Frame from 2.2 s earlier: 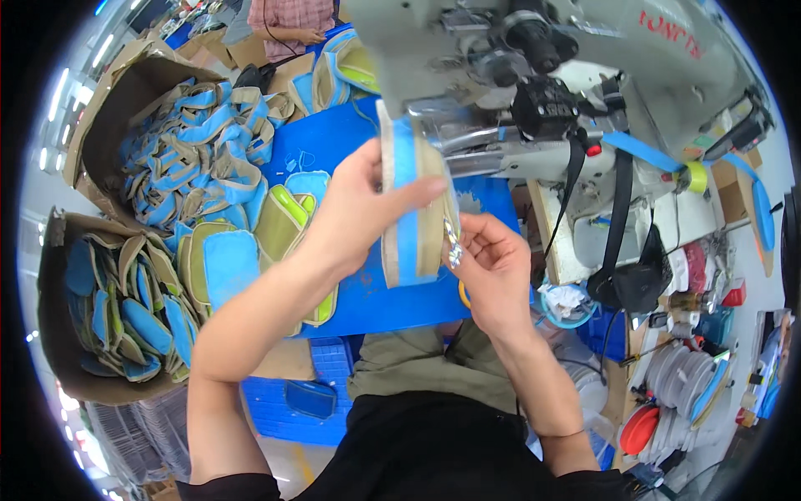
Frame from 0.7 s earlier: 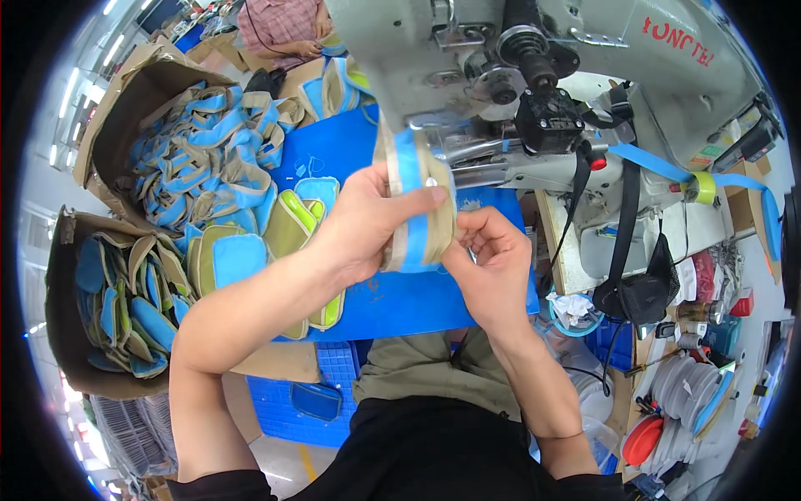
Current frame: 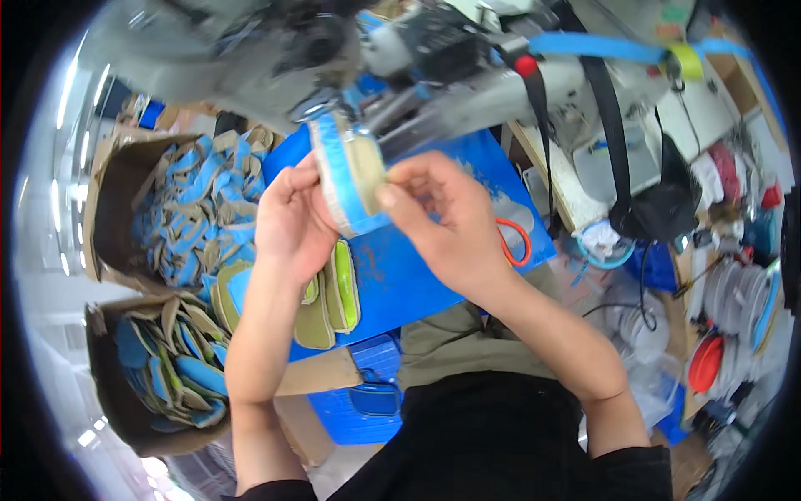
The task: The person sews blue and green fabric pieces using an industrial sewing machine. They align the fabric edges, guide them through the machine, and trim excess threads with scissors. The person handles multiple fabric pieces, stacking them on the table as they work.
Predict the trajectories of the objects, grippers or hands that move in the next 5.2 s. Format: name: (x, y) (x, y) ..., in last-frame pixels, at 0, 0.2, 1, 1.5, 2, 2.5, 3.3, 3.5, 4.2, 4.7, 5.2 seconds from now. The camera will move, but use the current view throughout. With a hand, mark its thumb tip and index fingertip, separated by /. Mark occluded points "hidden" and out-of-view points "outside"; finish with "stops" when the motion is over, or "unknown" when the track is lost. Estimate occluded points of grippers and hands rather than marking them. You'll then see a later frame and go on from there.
blue and green fabric pouch: (349, 173) (343, 173) (369, 172) (361, 174) (350, 177) (356, 172) (347, 165) (344, 168) (357, 161) (366, 166) (362, 174)
left hand: (307, 156)/(346, 142) (329, 175)/(337, 144) (346, 135)/(338, 133) (358, 176)/(366, 166) (349, 165)/(364, 159) (367, 170)/(372, 158) (352, 167)/(358, 148) (343, 162)/(353, 150) (369, 166)/(365, 138) (374, 163)/(367, 137) (377, 156)/(359, 123)
right hand: (383, 194)/(392, 189) (376, 218)/(390, 209) (389, 206)/(405, 220) (396, 183)/(407, 184) (395, 193)/(394, 172) (399, 197)/(397, 177) (386, 189)/(390, 170) (382, 193)/(386, 174) (385, 188)/(393, 173) (392, 189)/(396, 172) (394, 178)/(390, 160)

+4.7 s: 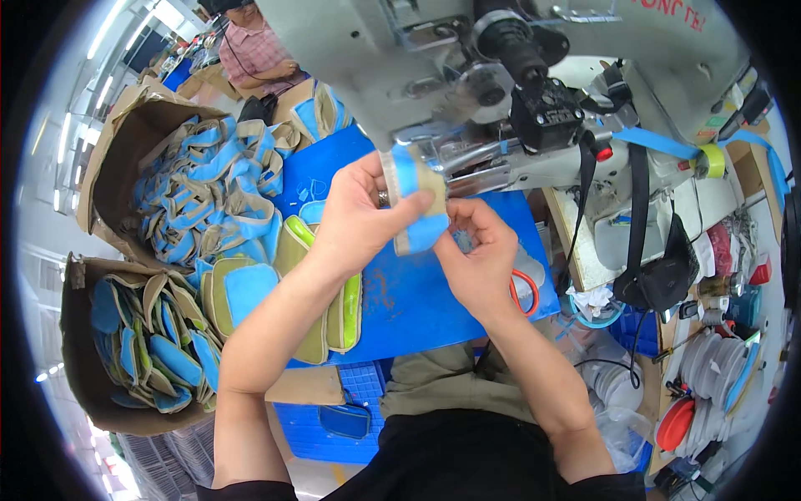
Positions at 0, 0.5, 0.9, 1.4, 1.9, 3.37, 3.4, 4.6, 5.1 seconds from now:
blue and green fabric pouch: (416, 198) (412, 205) (411, 220) (418, 210) (420, 212) (416, 208) (415, 209) (408, 198) (409, 195)
left hand: (429, 199)/(426, 171) (436, 193)/(421, 155) (444, 187)/(422, 151) (418, 188)/(424, 185) (437, 197)/(431, 186) (434, 208)/(433, 191) (436, 206)/(432, 189) (424, 209)/(418, 184) (430, 205)/(421, 180)
right hand: (433, 226)/(440, 210) (442, 217)/(440, 198) (450, 222)/(450, 200) (445, 245)/(443, 216) (447, 255)/(453, 243) (449, 234)/(451, 217) (448, 232)/(450, 215) (441, 220)/(440, 205) (443, 223)/(442, 207)

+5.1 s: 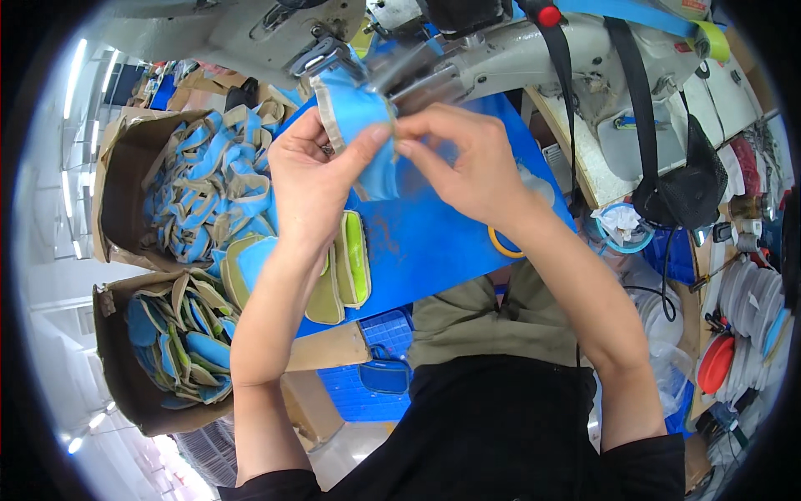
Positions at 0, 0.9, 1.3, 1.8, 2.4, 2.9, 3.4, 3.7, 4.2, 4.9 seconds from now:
blue and green fabric pouch: (359, 129) (367, 123) (368, 122) (374, 137) (387, 145) (386, 160) (398, 160) (400, 160) (390, 164) (381, 167)
left hand: (382, 133)/(370, 110) (396, 139)/(378, 117) (397, 132)/(386, 116) (389, 110)/(378, 95) (395, 113)/(368, 83) (396, 106)/(368, 71) (401, 100)/(361, 73) (399, 102)/(359, 72) (394, 121)/(364, 88) (351, 69)/(355, 69)
right hand: (405, 150)/(400, 132) (400, 154)/(401, 135) (404, 150)/(406, 136) (397, 147)/(404, 131) (405, 157)/(411, 140) (408, 150)/(408, 134) (442, 136)/(434, 126) (558, 19)/(544, 45) (396, 145)/(389, 121) (410, 145)/(393, 133)

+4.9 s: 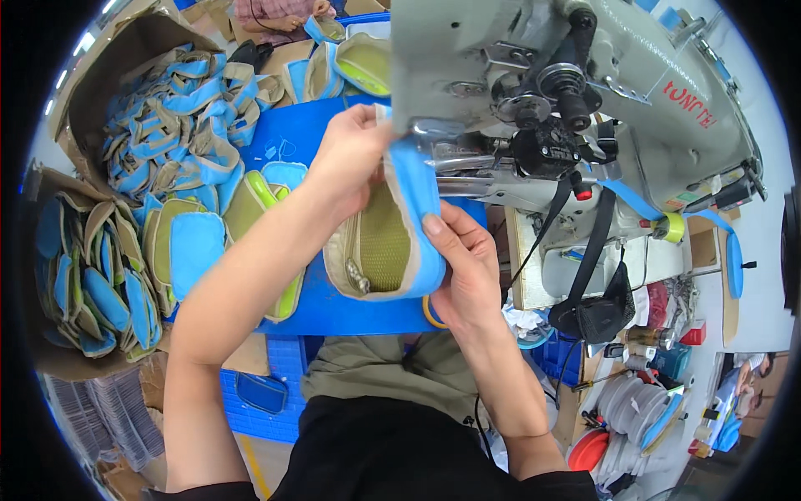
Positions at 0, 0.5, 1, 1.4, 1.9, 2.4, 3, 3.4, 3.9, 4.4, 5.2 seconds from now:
blue and green fabric pouch: (388, 219) (384, 196) (397, 161) (406, 160) (328, 213) (373, 269) (356, 276) (351, 297) (366, 300) (398, 382) (396, 383)
scissors with red and yellow handles: (432, 303) (432, 303) (432, 303) (432, 303) (432, 303) (447, 299) (401, 296) (450, 281) (443, 250) stops
left hand: (408, 121)/(403, 119) (403, 89)/(404, 88) (350, 127)/(374, 141) (408, 154)/(414, 170) (311, 243)/(327, 230) (298, 244)/(329, 241) (304, 250)/(335, 245) (368, 314)/(364, 300) (359, 240)/(365, 231) (363, 354)/(386, 350) (380, 378)/(393, 373)
right hand: (431, 219)/(417, 199) (435, 206)/(421, 188) (723, 222)/(730, 202) (757, 137)/(749, 139) (727, 225)/(731, 214) (461, 315)/(470, 275) (389, 327)/(415, 280) (448, 294)/(465, 271) (389, 275)/(397, 263) (401, 345)/(422, 347) (388, 348)/(415, 364)

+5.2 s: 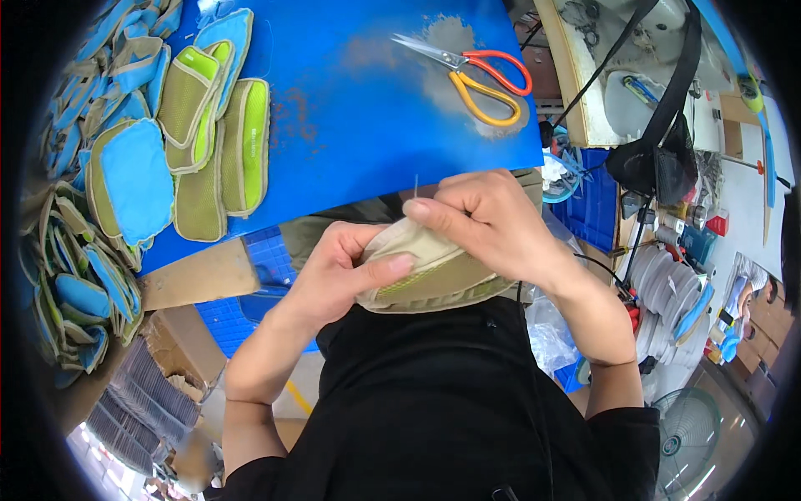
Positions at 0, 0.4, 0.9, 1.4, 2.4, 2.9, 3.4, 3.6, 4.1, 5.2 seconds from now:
blue and green fabric pouch: (432, 266) (446, 276) (441, 269) (432, 267) (460, 230) (450, 221) (440, 226) (442, 224) (423, 207) (440, 246)
left hand: (406, 263)/(422, 250) (373, 255)/(403, 245) (380, 260)/(406, 244) (390, 248)/(368, 251) (423, 204)/(431, 190) (428, 188)/(432, 184) (443, 198)/(432, 165) (440, 200)/(428, 166) (352, 179)/(337, 144) (390, 188)/(413, 189)
right hand: (412, 212)/(454, 231) (409, 217)/(472, 248) (443, 192)/(475, 226) (447, 193)/(469, 221) (519, 137)/(514, 170) (521, 145)/(510, 181) (472, 179)/(467, 152) (472, 180)/(465, 148) (503, 179)/(527, 121) (421, 191)/(429, 185)

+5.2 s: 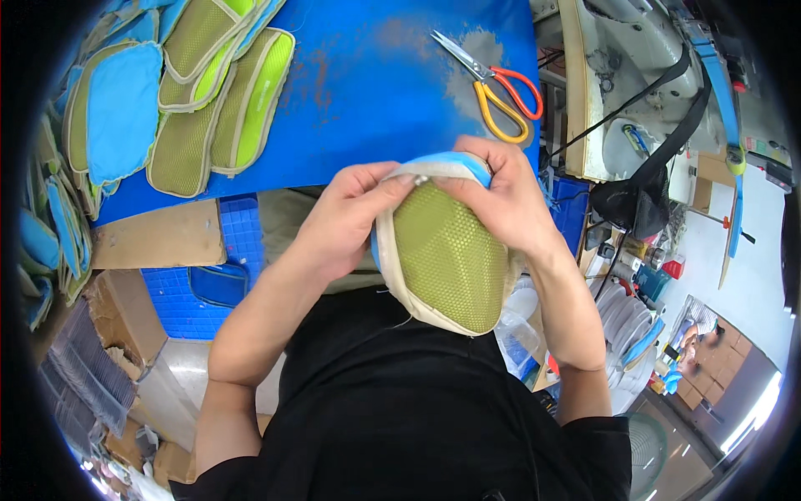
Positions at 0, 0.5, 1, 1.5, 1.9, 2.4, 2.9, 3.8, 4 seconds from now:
blue and green fabric pouch: (443, 244) (464, 248) (458, 241) (429, 198) (383, 151) hidden hidden hidden hidden
scissors with red and yellow handles: (487, 79) (487, 79) (487, 79) (487, 79) (487, 79) (487, 79) (497, 81) (574, 182) (701, 166)
left hand: (409, 175)/(429, 182) (432, 193)/(451, 199) (413, 216)/(464, 202) (431, 222)/(430, 198) (299, 74)/(298, 67) unknown
right hand: (437, 186)/(443, 183) (512, 148)/(478, 186) (481, 156)/(486, 184) (451, 169)/(463, 166) (458, 171)/(460, 123) (479, 166)/(463, 153) (512, 130)/(530, 105) (558, 230)/(552, 146) (696, 235)/(642, 85)

